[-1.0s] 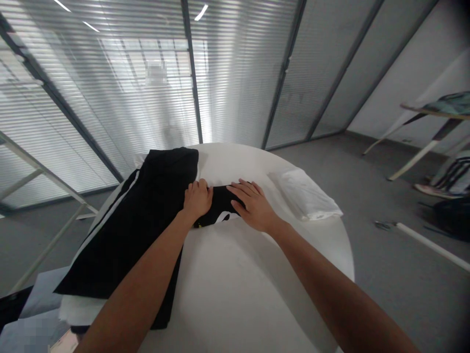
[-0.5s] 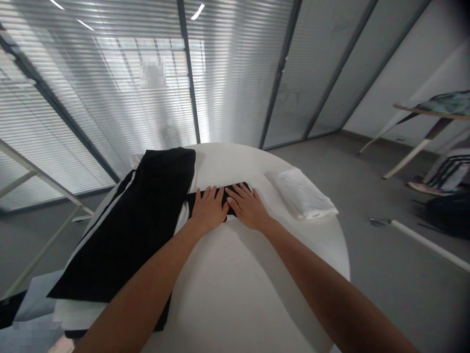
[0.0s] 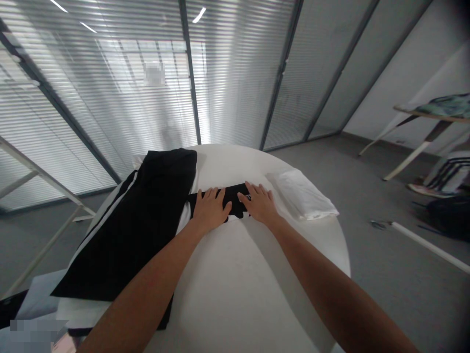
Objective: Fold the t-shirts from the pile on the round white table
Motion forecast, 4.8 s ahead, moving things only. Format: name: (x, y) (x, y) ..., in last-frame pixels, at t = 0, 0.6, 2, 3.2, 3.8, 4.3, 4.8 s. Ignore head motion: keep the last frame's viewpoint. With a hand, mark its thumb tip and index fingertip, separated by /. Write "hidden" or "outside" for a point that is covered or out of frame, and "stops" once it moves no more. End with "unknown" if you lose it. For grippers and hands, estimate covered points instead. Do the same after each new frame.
folded black t-shirt with white and yellow print: (229, 203) (236, 208) (233, 216) (238, 214) (305, 189) (304, 188) (309, 189)
left hand: (231, 202)/(225, 189) (234, 210)/(233, 194) (210, 190)/(211, 188) (199, 191)/(197, 189) stops
right hand: (241, 195)/(246, 182) (250, 187)/(249, 178) (241, 196)/(244, 200) (243, 196)/(244, 197) (318, 186)/(317, 185) (316, 181)/(322, 180) (279, 188)/(288, 177)

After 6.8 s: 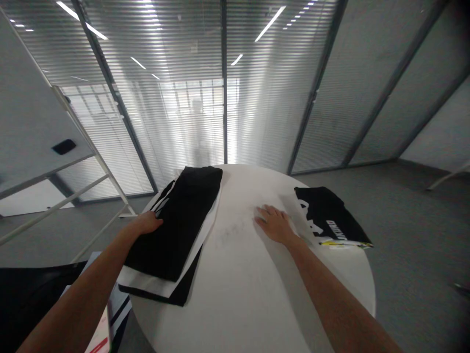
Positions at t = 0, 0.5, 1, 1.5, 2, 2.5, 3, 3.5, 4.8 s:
black Nike t-shirt: (178, 222) (183, 222) (208, 230) (213, 230) (224, 258) (225, 264) (227, 262) (222, 259) (223, 249)
left hand: (161, 219)/(157, 222) (200, 198)/(200, 189) (279, 230)/(269, 210) (222, 260)/(218, 257) (230, 296)/(226, 298) (215, 206)/(217, 210) (214, 205)/(214, 203) (213, 205)/(214, 203) (211, 202)/(212, 198)
right hand: (257, 218)/(258, 209) (257, 218)/(258, 209) (269, 214)/(262, 210) (250, 222)/(250, 213) (274, 230)/(274, 236) (242, 229)/(236, 220) (273, 214)/(270, 206) (232, 218)/(227, 214) (256, 194)/(254, 190)

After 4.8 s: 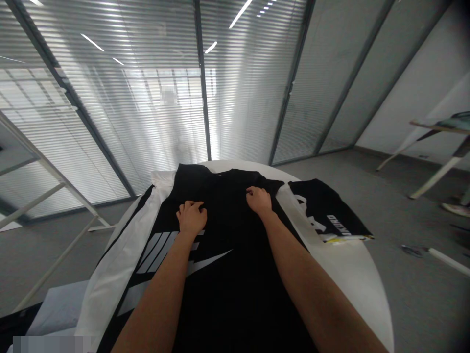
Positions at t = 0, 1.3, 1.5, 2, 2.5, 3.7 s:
right hand: (251, 194)/(248, 189) (247, 194)/(242, 195) (247, 195)/(241, 195) (247, 194)/(242, 196) (247, 194)/(242, 196) (263, 190)/(267, 189)

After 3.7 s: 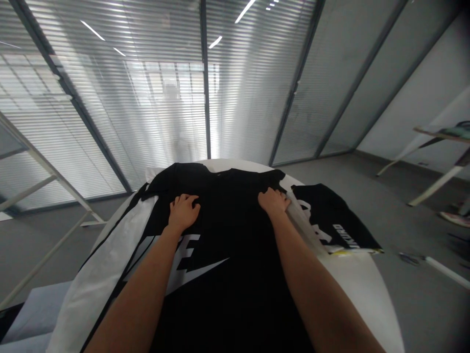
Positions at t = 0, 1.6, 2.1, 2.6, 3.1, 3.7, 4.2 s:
right hand: (264, 193)/(268, 192) (278, 182)/(275, 177) (272, 186)/(276, 173) (276, 185)/(282, 176) (255, 195)/(247, 190) (251, 194)/(250, 185) (256, 189)/(262, 183)

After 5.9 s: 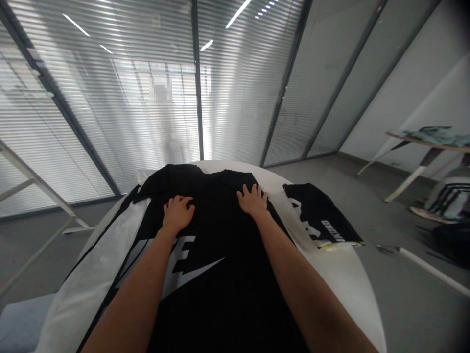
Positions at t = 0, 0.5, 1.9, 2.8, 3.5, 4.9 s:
left hand: (191, 206)/(192, 199) (191, 206)/(192, 199) (157, 191)/(151, 177) (163, 200)/(160, 188) (169, 175)/(169, 160) (190, 199)/(188, 189)

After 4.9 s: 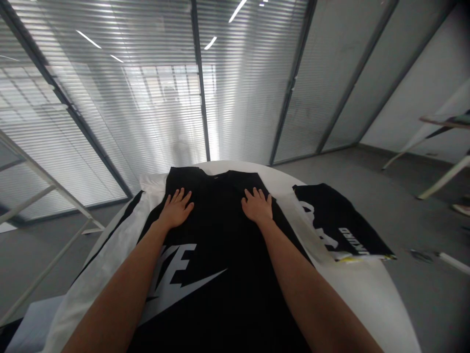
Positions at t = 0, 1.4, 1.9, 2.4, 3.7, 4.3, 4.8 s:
right hand: (244, 199)/(246, 190) (270, 197)/(275, 197) unknown

